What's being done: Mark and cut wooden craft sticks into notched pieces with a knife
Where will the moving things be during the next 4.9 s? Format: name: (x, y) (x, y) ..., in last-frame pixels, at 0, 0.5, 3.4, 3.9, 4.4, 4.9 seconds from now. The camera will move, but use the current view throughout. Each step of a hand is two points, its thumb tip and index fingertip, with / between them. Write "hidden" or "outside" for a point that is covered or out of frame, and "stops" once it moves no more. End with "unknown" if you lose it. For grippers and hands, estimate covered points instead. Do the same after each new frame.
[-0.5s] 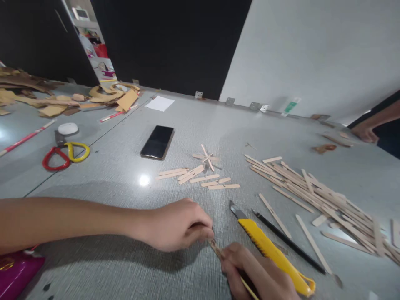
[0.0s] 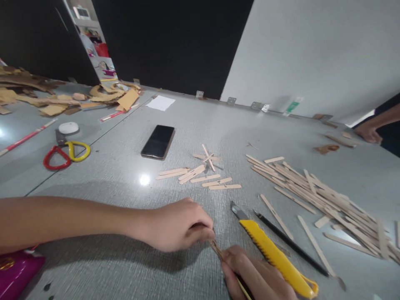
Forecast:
wooden craft stick: (214, 245) (219, 240) (209, 227) (219, 244) (217, 245) (216, 246)
large yellow utility knife: (275, 253) (275, 253) (348, 230) (289, 268) (267, 264) (270, 267)
slim olive and black craft knife: hidden (273, 276) (277, 202) stops
left hand: (211, 237)/(192, 238) (210, 233)/(192, 238) (213, 259)/(223, 218) (216, 283)/(238, 240) (214, 277)/(237, 236) (214, 277)/(236, 238)

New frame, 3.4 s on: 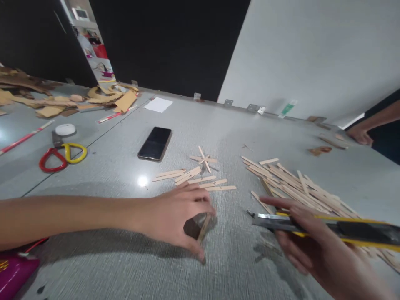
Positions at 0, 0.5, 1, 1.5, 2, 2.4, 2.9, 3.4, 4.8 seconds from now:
wooden craft stick: (204, 227) (213, 244) (211, 245) (211, 246) (209, 249) (210, 247) (210, 247) hidden (208, 247)
large yellow utility knife: (331, 228) (276, 266) (257, 263) (258, 265) (254, 272) (251, 275) (258, 273) (258, 272) (247, 283)
left hand: (207, 259)/(217, 219) (209, 282)/(231, 240) (207, 277)/(231, 237) (207, 276)/(230, 238) (210, 282)/(231, 239) (209, 280)/(226, 243) (209, 280)/(229, 242) unknown
right hand: (289, 206)/(267, 212) (216, 252)/(223, 253) (219, 245)/(220, 259) (215, 244)/(222, 261) (219, 248)/(217, 254) (217, 250)/(221, 266) (219, 248)/(217, 257) (218, 247)/(216, 256) (216, 250)/(217, 262)

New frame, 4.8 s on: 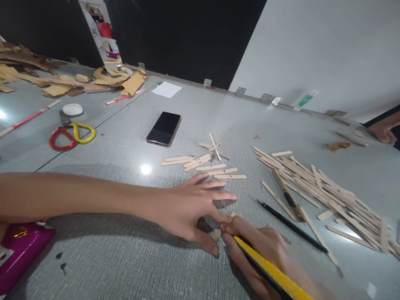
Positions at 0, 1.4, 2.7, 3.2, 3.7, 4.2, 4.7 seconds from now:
wooden craft stick: (218, 232) (221, 228) (223, 228) (224, 229) (225, 231) (227, 234) (224, 234)
large yellow utility knife: (269, 268) (317, 266) (287, 259) (285, 260) (281, 266) (311, 260) (291, 262)
left hand: (221, 265)/(230, 237) (222, 272)/(234, 226) (219, 221)/(218, 223) (219, 223)/(220, 227) stops
right hand: (227, 236)/(228, 247) (247, 226)/(247, 234) (236, 231)/(231, 236) (237, 233)/(232, 237) (236, 239)/(240, 253) (254, 222)/(244, 236) (239, 228)/(232, 239)

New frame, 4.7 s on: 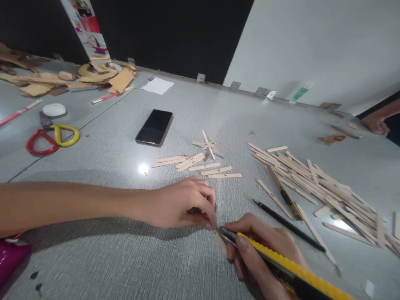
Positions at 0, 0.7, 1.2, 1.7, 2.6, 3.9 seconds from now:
wooden craft stick: (217, 238) (218, 239) (216, 235) (219, 235) (225, 235) (218, 224)
large yellow utility knife: (288, 268) (277, 269) (281, 274) (306, 288) (282, 209) (278, 219)
left hand: (213, 226)/(214, 231) (211, 226)/(212, 231) (218, 226)/(222, 223) outside/(315, 287) (298, 217)/(324, 208) (214, 215)/(211, 219)
right hand: (233, 232)/(226, 243) (230, 237)/(230, 249) (226, 237)/(227, 250) (224, 268)/(219, 213) (227, 205)/(230, 211) (220, 200)/(243, 233)

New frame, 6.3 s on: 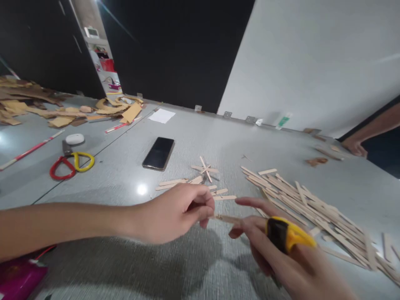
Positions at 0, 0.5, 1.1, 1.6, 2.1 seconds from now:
wooden craft stick: (224, 218) (248, 257) (227, 233) (204, 260) (214, 242)
large yellow utility knife: (286, 236) (298, 236) (313, 237) (306, 251) (301, 249)
left hand: (213, 212)/(207, 223) (236, 258)/(227, 258) (209, 233)/(214, 240) (220, 270)/(203, 236) (220, 287)/(227, 230)

